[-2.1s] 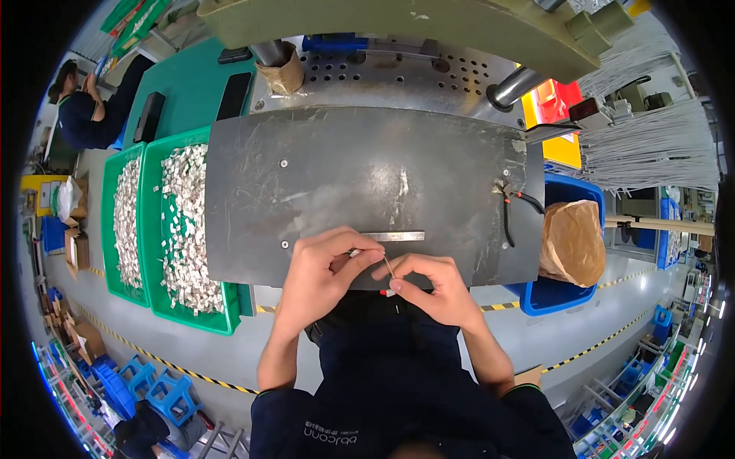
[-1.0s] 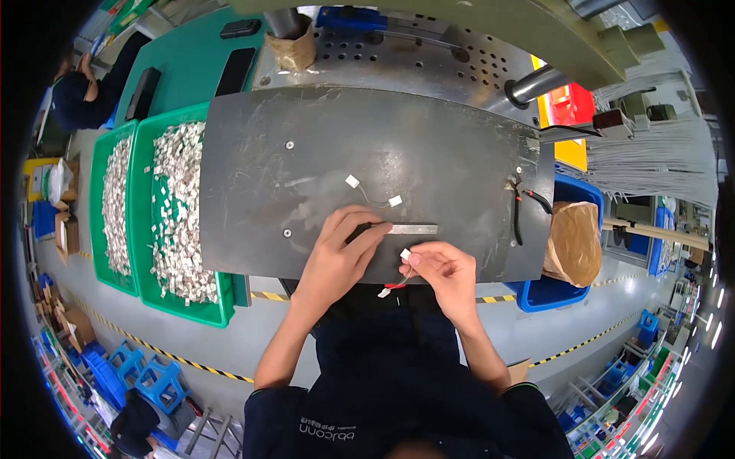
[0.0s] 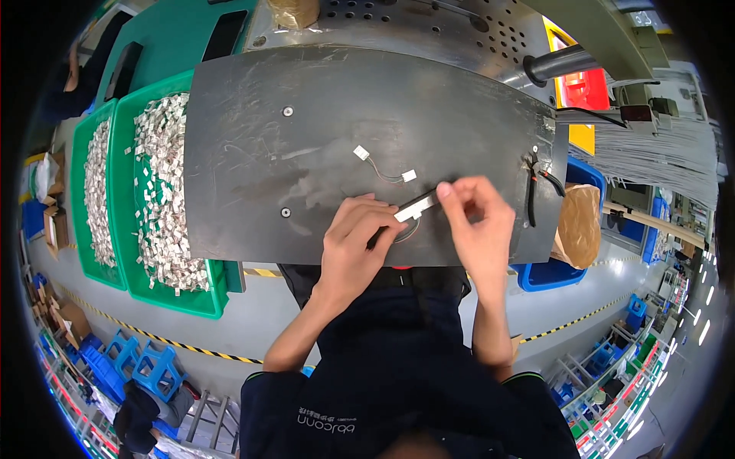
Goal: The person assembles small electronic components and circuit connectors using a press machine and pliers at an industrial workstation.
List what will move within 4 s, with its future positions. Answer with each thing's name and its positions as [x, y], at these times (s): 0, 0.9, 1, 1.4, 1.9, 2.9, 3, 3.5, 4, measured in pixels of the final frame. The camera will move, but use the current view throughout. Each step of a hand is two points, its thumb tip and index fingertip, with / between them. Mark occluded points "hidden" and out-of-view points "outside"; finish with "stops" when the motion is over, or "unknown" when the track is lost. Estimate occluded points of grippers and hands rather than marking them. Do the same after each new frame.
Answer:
flat metal fixture bar: [416, 208] [423, 199] [423, 200] [422, 199] [420, 201] [412, 85] [413, 85] stops
short wire with white connectors: [409, 233] [408, 231] [409, 232] [406, 229] [404, 231] [408, 91] stops
short wire with white connectors: [382, 176] [454, 228] [453, 235] [443, 230] [448, 221] [427, 116] [428, 115] [428, 95] [440, 100]
left hand: [398, 224]/[392, 222] [397, 220]/[387, 221] [397, 221]/[388, 222] [393, 218]/[386, 220] [394, 219]/[391, 216] [409, 94]/[412, 64] [406, 96]/[408, 68] [400, 98]/[393, 95] [398, 98]/[388, 95]
right hand: [433, 190]/[444, 193] [450, 213]/[446, 202] [445, 218]/[443, 210] [437, 214]/[445, 207] [450, 196]/[463, 199] [422, 107]/[438, 97] [424, 106]/[440, 103] [434, 105]/[438, 97] [457, 113]/[462, 108]

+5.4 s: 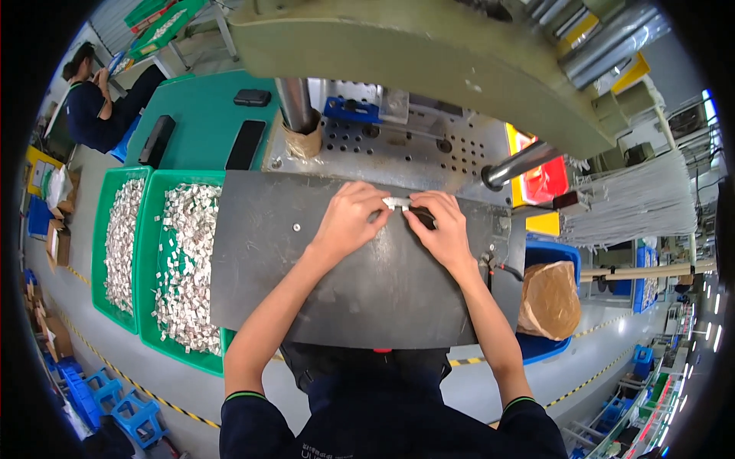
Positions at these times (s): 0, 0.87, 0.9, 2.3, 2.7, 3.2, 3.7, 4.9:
flat metal fixture bar: [397, 202] [394, 201] [394, 201] [394, 201] [394, 201] [396, 202] [394, 229] [394, 241]
short wire with white connectors: hidden [370, 207] [370, 207] [370, 207] [370, 207] [389, 208] [388, 236] hidden
short wire with white connectors: hidden hidden hidden [427, 213] [427, 213] [407, 210] [399, 237] hidden
steel mold top block: hidden [426, 193] [426, 213] [483, 223] stops
steel mold base plate: hidden [410, 210] [403, 233] [398, 247] stops
flat metal fixture bar: hidden hidden hidden [398, 239] [401, 267] [399, 290] stops
short wire with white connectors: hidden hidden hidden hidden [375, 280] [371, 303] stops
short wire with white connectors: hidden hidden hidden hidden [415, 275] [419, 296] stops
left hand: [386, 212]/[384, 207] [367, 244]/[368, 222] [373, 257]/[375, 233] [369, 248]/[373, 228] [371, 272]/[376, 256] [380, 210]/[383, 201] [373, 234]/[382, 224] [371, 250]/[383, 231]
right hand: [408, 211]/[414, 201] [414, 200]/[434, 169] [413, 227]/[434, 192] [416, 251]/[416, 235] [422, 274]/[421, 260] [421, 212]/[417, 197] [418, 241]/[411, 230] [415, 251]/[408, 232]

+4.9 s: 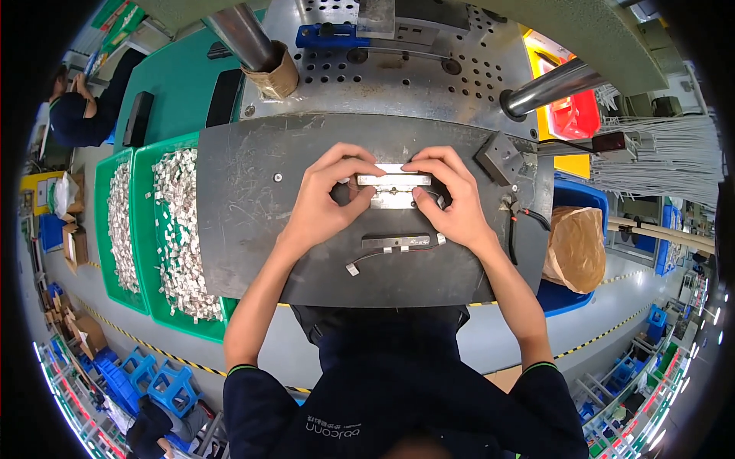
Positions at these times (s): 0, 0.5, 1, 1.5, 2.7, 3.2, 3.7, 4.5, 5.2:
steel mold top block: [501, 158] [501, 158] [501, 158] [501, 158] [450, 266] [393, 301] [410, 292] [396, 190] [423, 143]
steel mold base plate: [394, 189] [394, 189] [394, 189] [394, 189] [394, 189] [394, 189] [394, 189] [395, 208] [424, 161]
black and orange pliers: [517, 218] [517, 218] [517, 218] [517, 218] [556, 212] [580, 243] [502, 215] stops
left hand: [366, 193]/[378, 170] [364, 189]/[381, 162] [376, 182]/[377, 170] [456, 171]/[476, 136] [464, 279]/[431, 246] [392, 313]/[401, 280] [395, 308]/[406, 269] [384, 216]/[392, 165] [403, 165]/[415, 115]
right hand: [419, 191]/[409, 169] [418, 189]/[404, 167] [389, 185]/[380, 170] [486, 232]/[518, 201] [538, 244]/[526, 245] [572, 248]/[568, 246] [430, 305]/[423, 276] [405, 218]/[393, 188] [423, 171]/[433, 130]

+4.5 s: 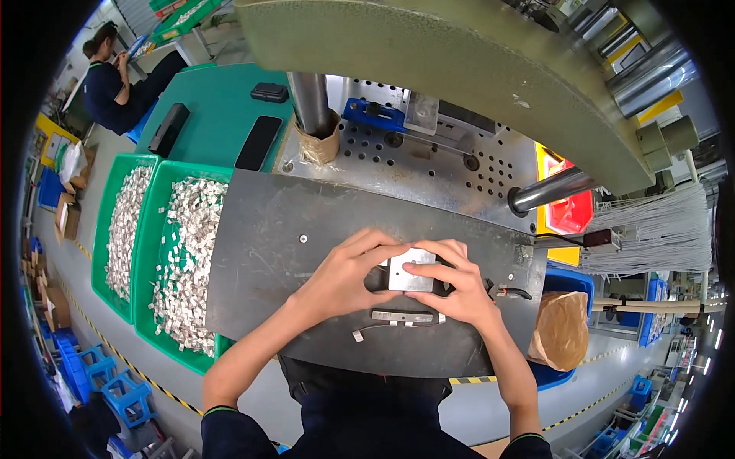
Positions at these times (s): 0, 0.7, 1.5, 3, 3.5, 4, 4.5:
steel mold top block: [411, 270] [440, 232] hidden hidden hidden hidden hidden
steel mold base plate: [410, 286] [441, 248] hidden hidden hidden hidden hidden
short wire with white connectors: [372, 326] [372, 326] [372, 326] [372, 326] [372, 326] [388, 326] [389, 322]
left hand: [394, 291]/[411, 247] [419, 249]/[438, 207] [412, 221]/[423, 208] [300, 389]/[299, 383] [291, 354]/[293, 358] [373, 327]/[372, 320] [373, 321]/[373, 316]
right hand: [411, 295]/[407, 268] [434, 255]/[449, 220] [472, 137]/[479, 125] [451, 418]/[448, 413] [459, 374]/[453, 381] [412, 329]/[418, 327] [406, 335]/[408, 332]

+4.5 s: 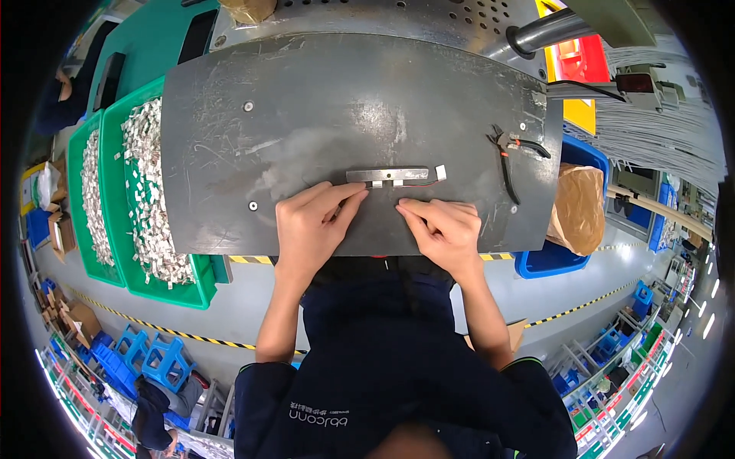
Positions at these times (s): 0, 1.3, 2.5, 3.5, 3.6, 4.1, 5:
short wire with white connectors: [370, 187] [364, 238] [69, 225] hidden hidden hidden hidden
short wire with white connectors: [421, 185] [439, 219] hidden hidden hidden hidden hidden
left hand: [358, 193]/[356, 186] [348, 194]/[372, 193] [76, 226]/[78, 220] [136, 153]/[148, 145] [157, 138]/[156, 136] [170, 136]/[164, 143] [316, 208]/[309, 207]
right hand: [401, 205]/[403, 201] [453, 209]/[441, 205] [402, 210]/[401, 208] [436, 203]/[435, 201] [429, 202]/[428, 200] [421, 195]/[422, 194] [343, 191]/[341, 143]

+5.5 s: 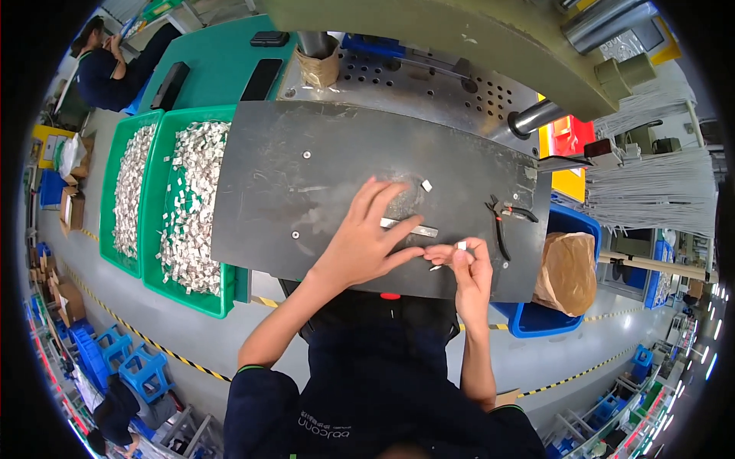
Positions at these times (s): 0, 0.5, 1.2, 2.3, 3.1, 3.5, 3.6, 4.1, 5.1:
short wire with white connectors: [451, 257] [411, 254] [411, 258] [413, 253] [411, 249] [413, 248] [413, 249] [401, 254] [396, 232]
short wire with white connectors: [408, 176] [408, 176] [408, 176] [408, 176] [432, 221] [425, 222] [424, 221] [418, 229] [414, 231]
left hand: [412, 245]/[417, 217] [396, 239]/[395, 227] [400, 243]/[397, 233] [397, 239]/[392, 231] [395, 235]/[388, 228] [395, 231]/[389, 225] [394, 232]/[388, 225] [391, 231]/[385, 223] [388, 238]/[388, 231]
right hand: [457, 247]/[452, 240] [416, 237]/[420, 232] [418, 239]/[427, 237] [423, 218]/[442, 220] [440, 226]/[441, 219] [435, 229]/[434, 222] [436, 228]/[434, 222] [426, 234]/[423, 220] [412, 240]/[420, 235]

